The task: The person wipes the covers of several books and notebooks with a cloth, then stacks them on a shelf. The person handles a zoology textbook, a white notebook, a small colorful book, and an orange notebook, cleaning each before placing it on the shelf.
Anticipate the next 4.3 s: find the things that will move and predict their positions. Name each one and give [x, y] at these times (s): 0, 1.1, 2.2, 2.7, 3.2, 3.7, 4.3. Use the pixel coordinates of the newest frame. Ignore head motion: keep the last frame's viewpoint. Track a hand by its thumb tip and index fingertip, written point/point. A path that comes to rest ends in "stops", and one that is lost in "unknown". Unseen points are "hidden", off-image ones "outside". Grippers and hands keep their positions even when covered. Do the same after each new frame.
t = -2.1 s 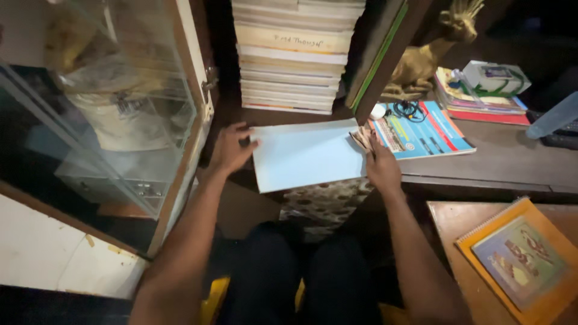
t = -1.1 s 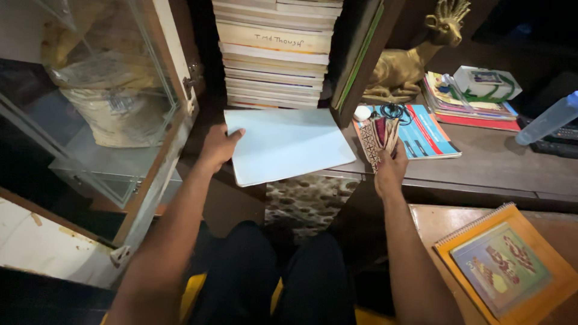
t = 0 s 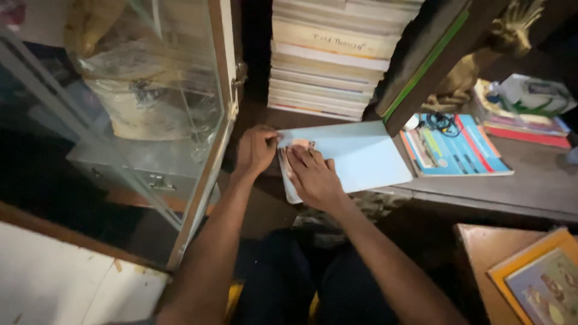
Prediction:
patterned maroon and beige cloth: [296, 153] [369, 148] [298, 160] [425, 174] [329, 153] [410, 150] [411, 151]
left hand: [276, 140]/[278, 137] [282, 142]/[282, 137] [282, 142]/[282, 136] [288, 143]/[286, 137] [288, 145]/[286, 140] [286, 141]/[286, 139] [268, 184]/[289, 155]
right hand: [291, 177]/[290, 153] [340, 158]/[353, 136] [274, 191]/[280, 161] [394, 183]/[411, 159] [300, 176]/[306, 152] [384, 163]/[395, 142] [388, 159]/[394, 138]

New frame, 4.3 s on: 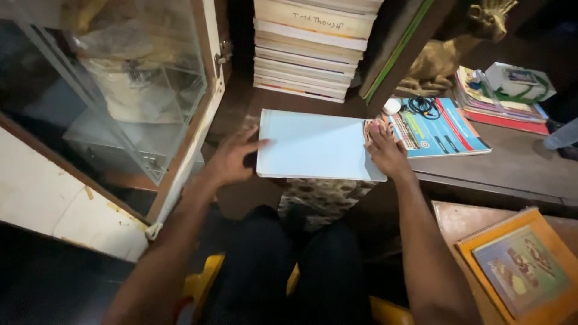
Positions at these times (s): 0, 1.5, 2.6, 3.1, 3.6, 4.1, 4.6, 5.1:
pale blue-white notebook: [318, 146] [341, 129] [333, 161] [343, 174] [339, 170] [340, 167] [343, 162] [350, 171]
patterned maroon and beige cloth: [377, 132] [255, 114] [403, 147] stops
left hand: [249, 168]/[268, 140] [283, 143]/[278, 131] [310, 200]/[319, 184] [322, 168]/[323, 148] [340, 162]/[346, 162] [351, 166]/[352, 160] [353, 173]/[347, 159] [326, 157]/[305, 133]
right hand: [366, 146]/[371, 126] [276, 142]/[257, 125] [375, 170]/[358, 165] [376, 176]/[369, 164] [394, 162]/[369, 153] [382, 155]/[366, 146] [386, 149]/[378, 139] [387, 155]/[384, 139]

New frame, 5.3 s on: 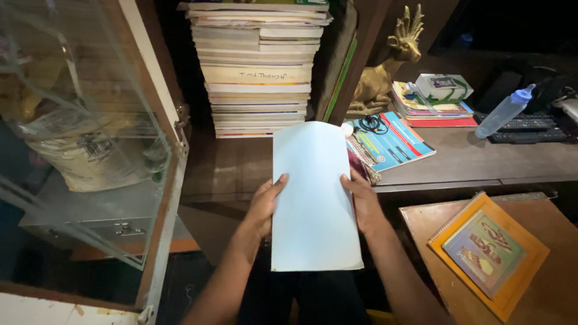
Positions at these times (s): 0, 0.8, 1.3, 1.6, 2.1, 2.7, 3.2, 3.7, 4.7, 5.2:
pale blue-white notebook: [313, 198] [284, 195] [284, 187] [277, 154] [264, 76] [261, 37] outside outside stops
left hand: [286, 174]/[296, 175] [257, 234]/[259, 222] [235, 210]/[230, 195] [221, 178]/[197, 149] [201, 103]/[164, 69] [222, 87]/[168, 31] [209, 2]/outside [211, 11]/outside [212, 45]/[173, 20] [270, 144]/[251, 123]
right hand: [341, 177]/[334, 165] [355, 182]/[337, 175] [331, 191]/[335, 167] [331, 161]/[337, 138] [332, 87]/[340, 57] [330, 46]/[338, 24] outside outside [311, 53]/[343, 12] [319, 153]/[332, 124]

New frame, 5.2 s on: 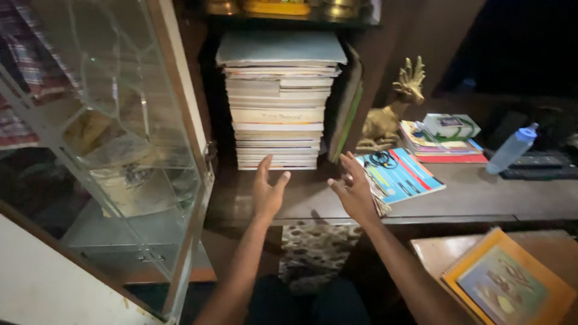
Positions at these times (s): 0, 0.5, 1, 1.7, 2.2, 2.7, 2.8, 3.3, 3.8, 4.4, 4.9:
patterned maroon and beige cloth: [377, 199] [377, 199] [377, 199] [377, 199] [377, 199] [377, 199] [377, 199] [377, 199] [377, 199] [332, 211] [307, 195]
small colorful book: [504, 286] [504, 286] [504, 286] [512, 295] [499, 298] [471, 300] [464, 299] [365, 253] [311, 206] stops
left hand: [287, 174]/[271, 156] [386, 227]/[384, 207] [449, 289]/[447, 276] [487, 306]/[471, 296] [483, 312]/[469, 278] [442, 305]/[433, 272] [436, 301]/[433, 272] [336, 236]/[335, 218] [276, 208]/[267, 185] [281, 210]/[279, 196] [279, 209]/[274, 202]
right hand: [331, 183]/[343, 157] [407, 240]/[418, 220] [502, 314]/[519, 302] [499, 320]/[517, 309] [505, 322]/[516, 310] [478, 324]/[481, 310] [474, 319]/[485, 301] [394, 255]/[396, 232] [347, 206]/[345, 195] [335, 214]/[333, 205] [302, 212]/[295, 197]

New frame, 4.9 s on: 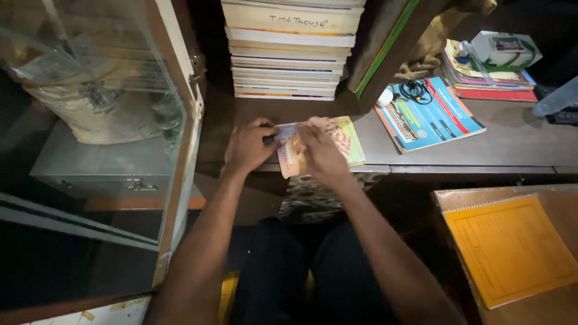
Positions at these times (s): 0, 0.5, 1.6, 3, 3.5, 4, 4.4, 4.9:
patterned maroon and beige cloth: [316, 129] [354, 126] [370, 138] [353, 123] [314, 125] [293, 139] [354, 134] [293, 130]
left hand: [281, 144]/[275, 134] [281, 143]/[279, 135] [289, 184]/[301, 152] [277, 139]/[278, 129] [279, 136]/[277, 126] [277, 134]/[275, 124] [279, 135]/[278, 125] [270, 131]/[272, 128]
right hand: [308, 150]/[301, 131] [343, 135]/[344, 112] [374, 142]/[372, 126] [353, 132]/[349, 120] [300, 143]/[302, 118] [284, 155]/[290, 128] [337, 149]/[348, 126] [276, 159]/[279, 133]

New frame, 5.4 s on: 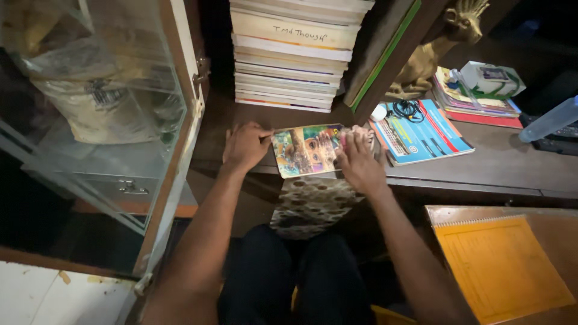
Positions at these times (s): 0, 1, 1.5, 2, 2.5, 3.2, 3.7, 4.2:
patterned maroon and beige cloth: [356, 139] [370, 139] [377, 136] [380, 135] [286, 134] [378, 151] stops
small colorful book: [312, 150] [316, 144] [311, 148] [315, 143] [323, 140] [320, 156] [329, 154] [332, 176]
left hand: [270, 140]/[272, 134] [283, 148]/[277, 134] [300, 172]/[304, 159] [291, 156]/[289, 149] [287, 155]/[289, 149] [314, 179]/[319, 168] [299, 166]/[296, 144] [295, 176]/[300, 149]
right hand: [338, 154]/[347, 133] [356, 152]/[364, 132] [386, 141]/[385, 130] [385, 142]/[383, 131] [299, 162]/[288, 143] [351, 161]/[347, 152] [355, 168]/[352, 155] [359, 173]/[361, 163]

